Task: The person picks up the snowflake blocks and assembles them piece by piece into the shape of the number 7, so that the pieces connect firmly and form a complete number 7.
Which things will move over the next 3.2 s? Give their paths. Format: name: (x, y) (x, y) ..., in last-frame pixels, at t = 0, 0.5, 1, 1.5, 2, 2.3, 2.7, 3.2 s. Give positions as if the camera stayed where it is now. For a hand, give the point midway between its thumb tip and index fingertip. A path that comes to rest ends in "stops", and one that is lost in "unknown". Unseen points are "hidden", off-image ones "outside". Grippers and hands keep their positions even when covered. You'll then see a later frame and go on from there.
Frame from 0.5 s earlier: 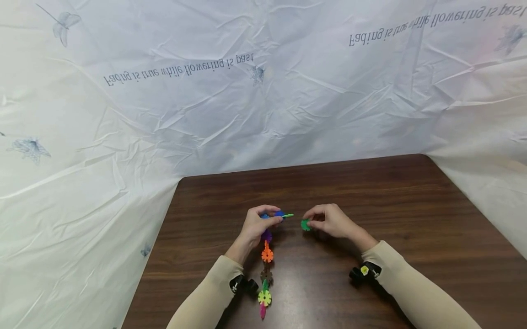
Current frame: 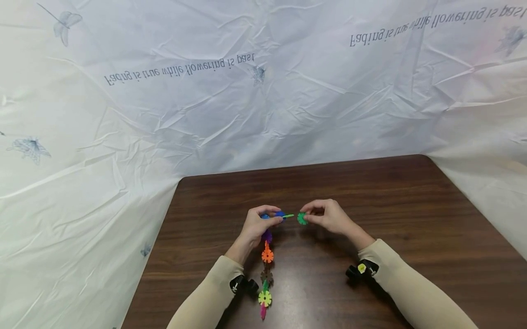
left hand: (283, 216) (284, 216) (284, 217) (284, 216) (284, 217) (284, 219) (283, 224) (284, 229)
right hand: (306, 217) (303, 213) (301, 213) (300, 214) (299, 214) (299, 217) (298, 225) (300, 229)

